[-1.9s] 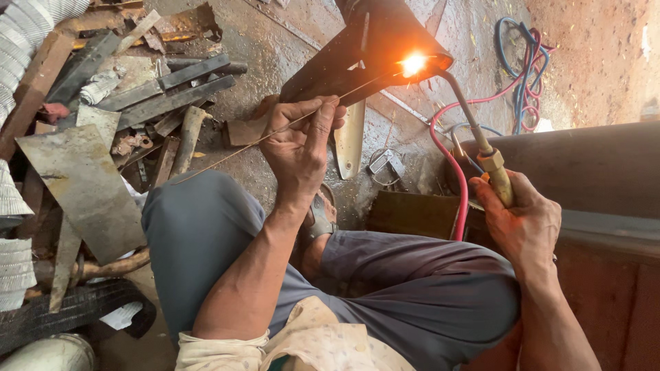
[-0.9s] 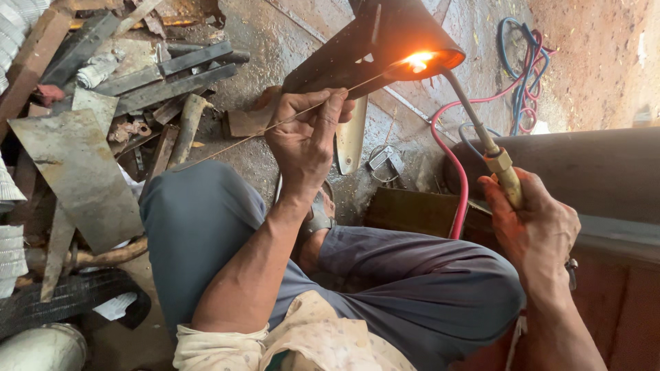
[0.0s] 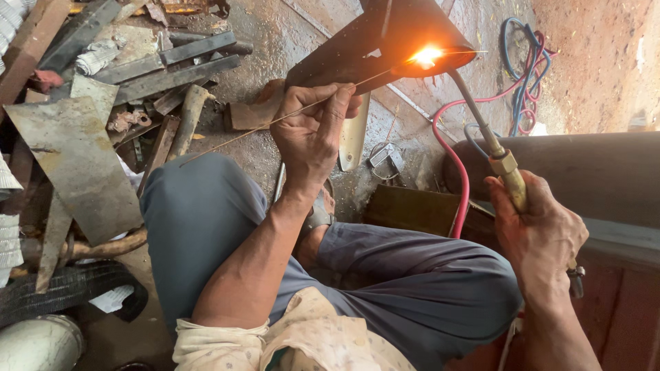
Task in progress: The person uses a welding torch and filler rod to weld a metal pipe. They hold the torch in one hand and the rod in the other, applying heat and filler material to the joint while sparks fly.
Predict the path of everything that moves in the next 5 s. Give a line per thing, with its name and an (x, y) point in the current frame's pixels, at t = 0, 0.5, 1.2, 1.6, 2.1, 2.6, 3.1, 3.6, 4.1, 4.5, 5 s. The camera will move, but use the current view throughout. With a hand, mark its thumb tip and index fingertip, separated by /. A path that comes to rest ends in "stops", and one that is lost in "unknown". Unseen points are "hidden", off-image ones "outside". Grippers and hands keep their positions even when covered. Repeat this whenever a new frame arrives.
brass gas welding torch: (504, 164) (506, 161) (507, 161) (510, 160) (512, 157) (514, 158) (514, 157) (513, 157) (515, 156) (517, 156) (521, 156)
left hand: (346, 93)/(338, 91) (348, 95)/(341, 92) (350, 94)/(342, 92) (349, 93)/(342, 89) (350, 93)/(343, 89) (352, 91)/(346, 89) (352, 90)/(346, 88) (353, 90)/(346, 89) (355, 89)/(348, 87) stops
right hand: (493, 184)/(516, 176) (493, 183)/(519, 176) (496, 182)/(522, 174) (497, 183)/(524, 176) (499, 181)/(525, 174) (501, 181)/(528, 174) (502, 180)/(529, 174) (502, 181)/(529, 173) (505, 180)/(531, 174) (505, 180)/(532, 173) (509, 180)/(536, 173)

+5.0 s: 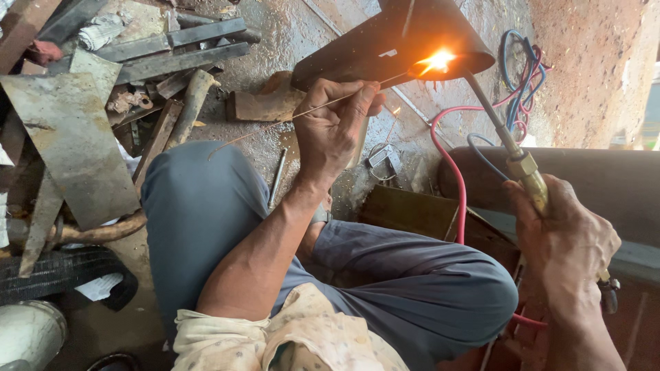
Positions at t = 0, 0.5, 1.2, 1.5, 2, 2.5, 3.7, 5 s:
brass gas welding torch: (523, 166) (523, 166) (523, 166) (524, 164) (525, 166) (570, 174) (567, 160) (549, 158)
thin copper filler rod: (316, 108) (315, 109) (319, 112) (319, 110) (320, 111) (317, 107) (335, 98) (322, 105)
left hand: (374, 84)/(368, 83) (376, 82)/(370, 81) (378, 84)/(372, 83) (378, 84)/(372, 84) (378, 85)/(371, 86) (375, 78)/(370, 81) (354, 81)/(345, 80) (353, 92)/(346, 91)
right hand: (511, 188)/(536, 183) (510, 188)/(539, 181) (511, 189)/(538, 184) (511, 188)/(542, 183) (513, 188)/(543, 185) (551, 199)/(576, 176) (565, 193)/(582, 191) (554, 195)/(582, 194)

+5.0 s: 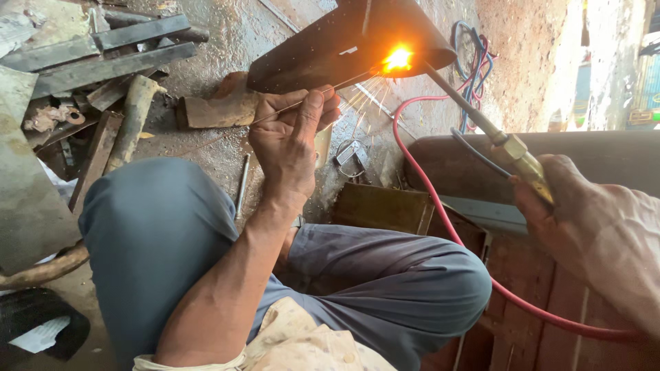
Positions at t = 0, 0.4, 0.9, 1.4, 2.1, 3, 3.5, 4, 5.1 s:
left hand: (316, 95)/(308, 94) (317, 94)/(308, 94) (319, 96)/(311, 97) (319, 95)/(310, 95) (320, 96)/(310, 96) (322, 96)/(314, 97) (322, 97)/(315, 98) stops

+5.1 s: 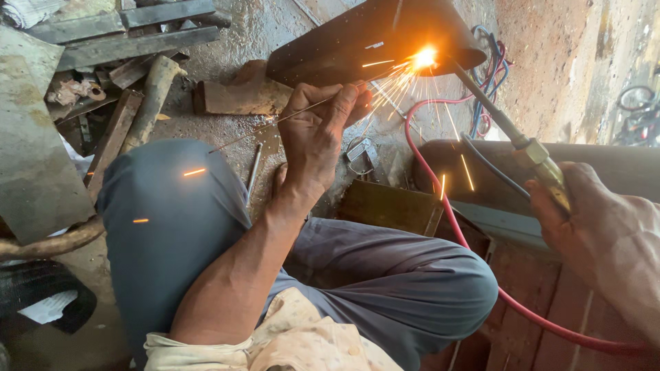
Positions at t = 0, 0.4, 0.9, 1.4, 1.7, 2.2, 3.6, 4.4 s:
brass gas welding torch: (533, 155) (531, 156) (530, 154) (528, 155) (556, 195) (458, 252) (408, 185) (399, 183)
thin copper filler rod: (313, 105) (314, 106) (315, 106) (311, 106) (275, 98) (496, 182) (440, 174) (441, 176)
left hand: (350, 89)/(342, 92) (353, 87)/(342, 91) (351, 91)/(344, 95) (347, 94)/(338, 98) (321, 82)/(305, 81) (467, 236)/(469, 245) (432, 147)/(470, 144) (434, 148)/(468, 144)
right hand: (532, 188)/(557, 185) (530, 188)/(560, 186) (529, 187)/(557, 183) (533, 192)/(557, 189) (536, 221)/(551, 206) (447, 284)/(433, 286) (406, 198)/(391, 220) (400, 201)/(382, 217)

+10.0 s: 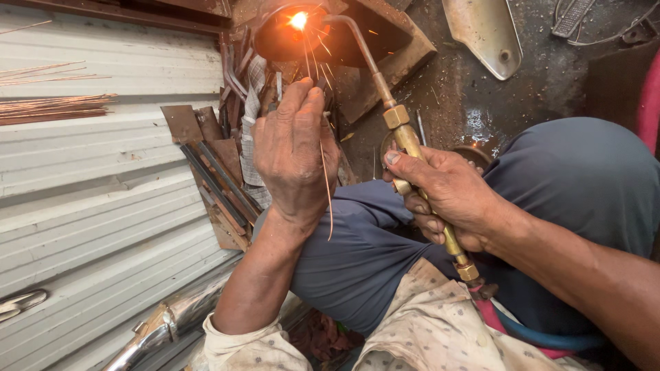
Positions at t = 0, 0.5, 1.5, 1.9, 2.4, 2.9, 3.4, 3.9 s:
left hand: (316, 104)/(316, 90) (312, 104)/(314, 89) (310, 106)/(316, 87) (311, 104)/(315, 88) (309, 108)/(315, 85) (310, 105)/(316, 86) (318, 93)/(316, 88) (316, 90)/(316, 91)

